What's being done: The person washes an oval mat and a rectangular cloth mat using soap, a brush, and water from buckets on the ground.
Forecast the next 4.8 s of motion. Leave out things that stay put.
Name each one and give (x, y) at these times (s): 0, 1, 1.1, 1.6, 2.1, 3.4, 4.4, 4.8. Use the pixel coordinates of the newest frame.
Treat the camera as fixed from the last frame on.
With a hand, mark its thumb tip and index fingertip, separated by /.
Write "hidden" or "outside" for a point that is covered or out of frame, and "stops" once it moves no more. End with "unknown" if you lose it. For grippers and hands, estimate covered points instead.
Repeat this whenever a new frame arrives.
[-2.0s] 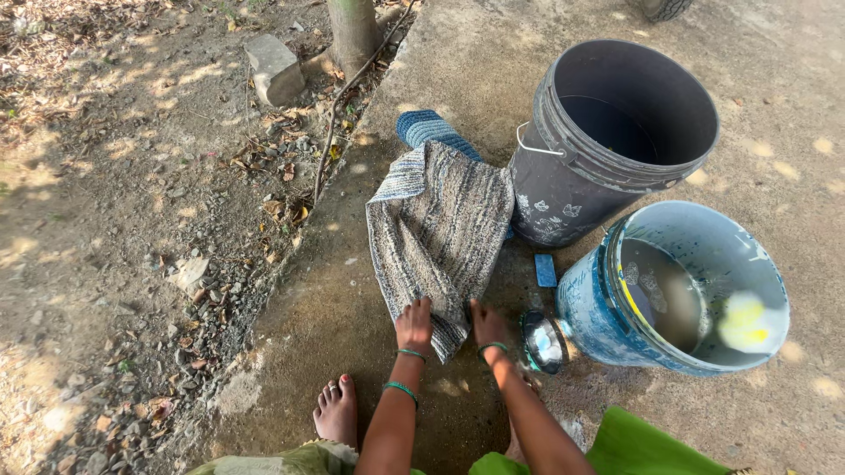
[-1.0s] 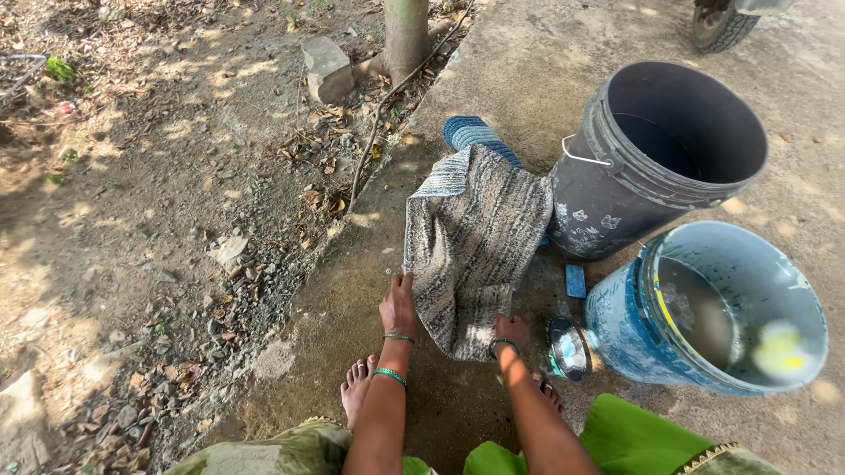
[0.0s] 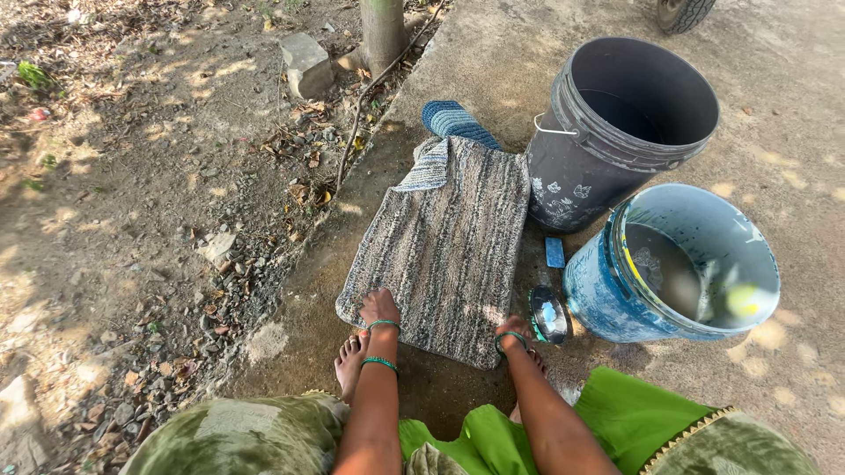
blue soap bar: (554, 252) (554, 252) (554, 252) (555, 243) (542, 250) (473, 255) stops
left hand: (387, 309)/(383, 301) (468, 307)/(478, 285) (473, 307)/(480, 283) (493, 317)/(482, 277) (492, 320)/(481, 279) (515, 273)/(512, 258) (648, 211)/(651, 220) (605, 235)/(602, 244)
right hand: (502, 323)/(506, 327) (495, 294)/(504, 267) (507, 286)/(517, 260) (542, 251)/(561, 230) (536, 262)/(560, 242) (555, 228)/(559, 214) (681, 231)/(658, 232) (654, 252)/(635, 251)

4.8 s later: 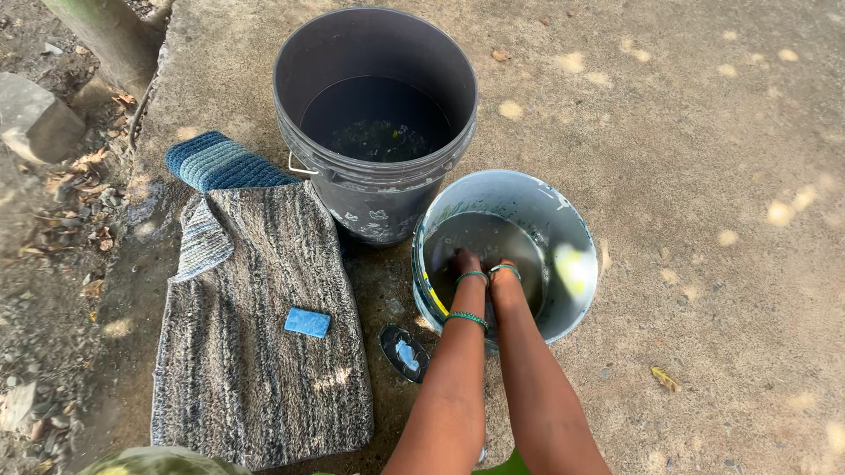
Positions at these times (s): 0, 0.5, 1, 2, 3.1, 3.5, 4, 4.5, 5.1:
blue soap bar: (308, 322) (308, 322) (308, 322) hidden (301, 326) (302, 331) (279, 386) (273, 307) (266, 397)
left hand: (452, 239)/(455, 246) (456, 225)/(491, 220) (445, 203)/(478, 196) (261, 296)/(282, 294) (300, 387)/(287, 352) (281, 406)/(254, 355) (273, 417)/(246, 352) (273, 419)/(248, 352) (267, 420)/(246, 351)
right hand: (502, 243)/(485, 248) (520, 225)/(510, 225) (518, 206)/(508, 209) (327, 274)/(316, 278) (307, 331)/(301, 310) (313, 349)/(286, 335) (298, 396)/(264, 395) (286, 315)/(263, 308) (278, 405)/(258, 397)

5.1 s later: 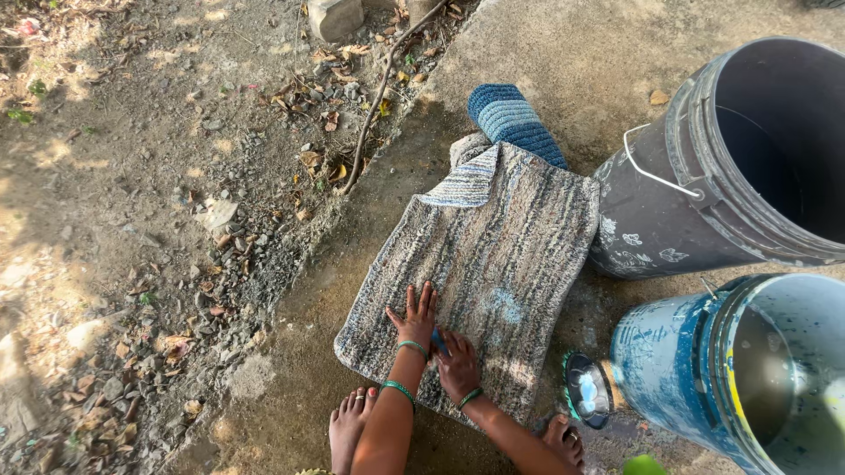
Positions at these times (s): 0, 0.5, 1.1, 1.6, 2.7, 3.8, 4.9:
blue soap bar: (441, 342) (449, 311) (460, 274) (442, 333) (467, 286) (472, 275) (488, 266)
left hand: (426, 359)/(435, 291) (430, 364)/(434, 290) (430, 367)/(433, 291) (423, 352)/(434, 287) (433, 366)/(441, 291) (420, 332)/(439, 291) (443, 365)/(437, 290)
right hand: (444, 353)/(433, 337) (453, 320)/(440, 310) (463, 287)/(451, 270) (445, 349)/(432, 333) (470, 300)/(457, 283) (477, 288)/(462, 269) (492, 280)/(481, 260)

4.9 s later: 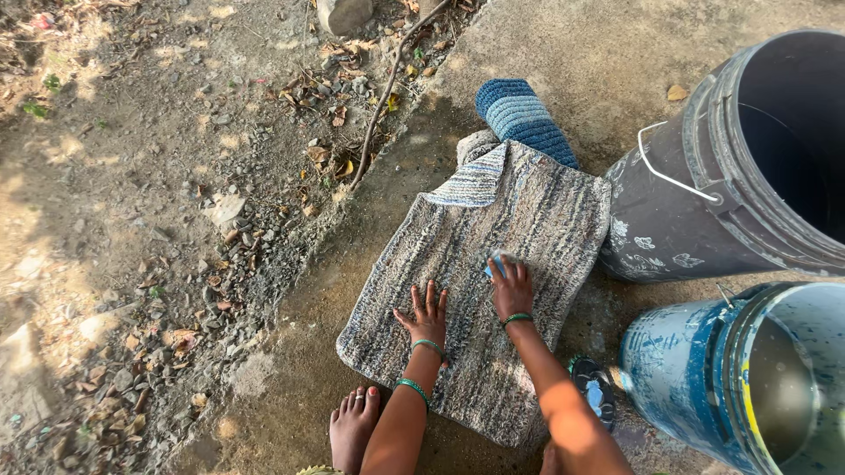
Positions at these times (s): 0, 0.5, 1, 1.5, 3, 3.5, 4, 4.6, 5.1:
blue soap bar: (496, 267) (466, 361) (489, 315) (500, 268) (505, 277) (539, 314) (510, 371) (507, 342) (523, 288)
left hand: (449, 366)/(443, 289) (434, 345)/(445, 288) (443, 356)/(446, 286) (450, 365)/(445, 289) (449, 365)/(443, 288) (449, 360)/(446, 290) (486, 352)/(501, 320) (479, 373)/(493, 325) (470, 371)/(494, 324)
right hand: (500, 281)/(489, 260) (475, 370)/(457, 345) (492, 328)/(480, 308) (506, 281)/(497, 261) (510, 288)/(494, 268) (533, 326)/(529, 301) (501, 384)/(501, 359) (501, 348)/(511, 317) (517, 292)/(528, 268)

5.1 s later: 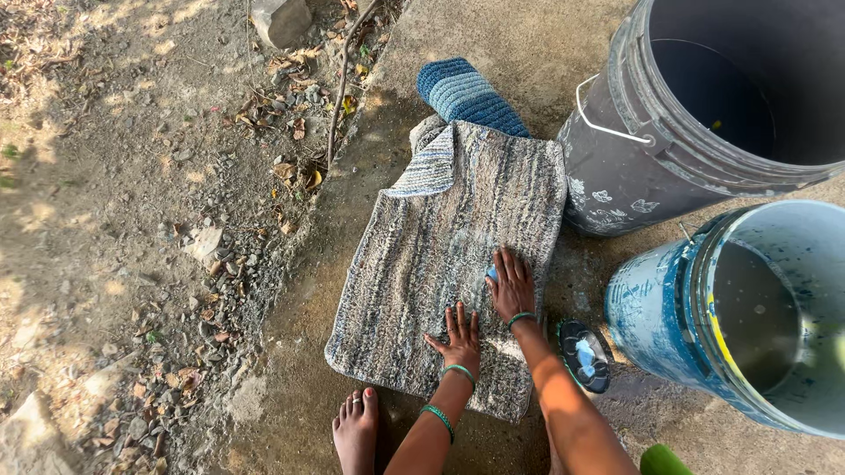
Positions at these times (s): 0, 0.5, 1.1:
blue soap bar: (495, 272) (469, 341) (469, 301)
left hand: (459, 363)/(474, 313) (449, 352)/(450, 308) (468, 371)/(447, 309)
right hand: (490, 277)/(496, 251) (461, 356)/(461, 326) (470, 312)/(458, 284)

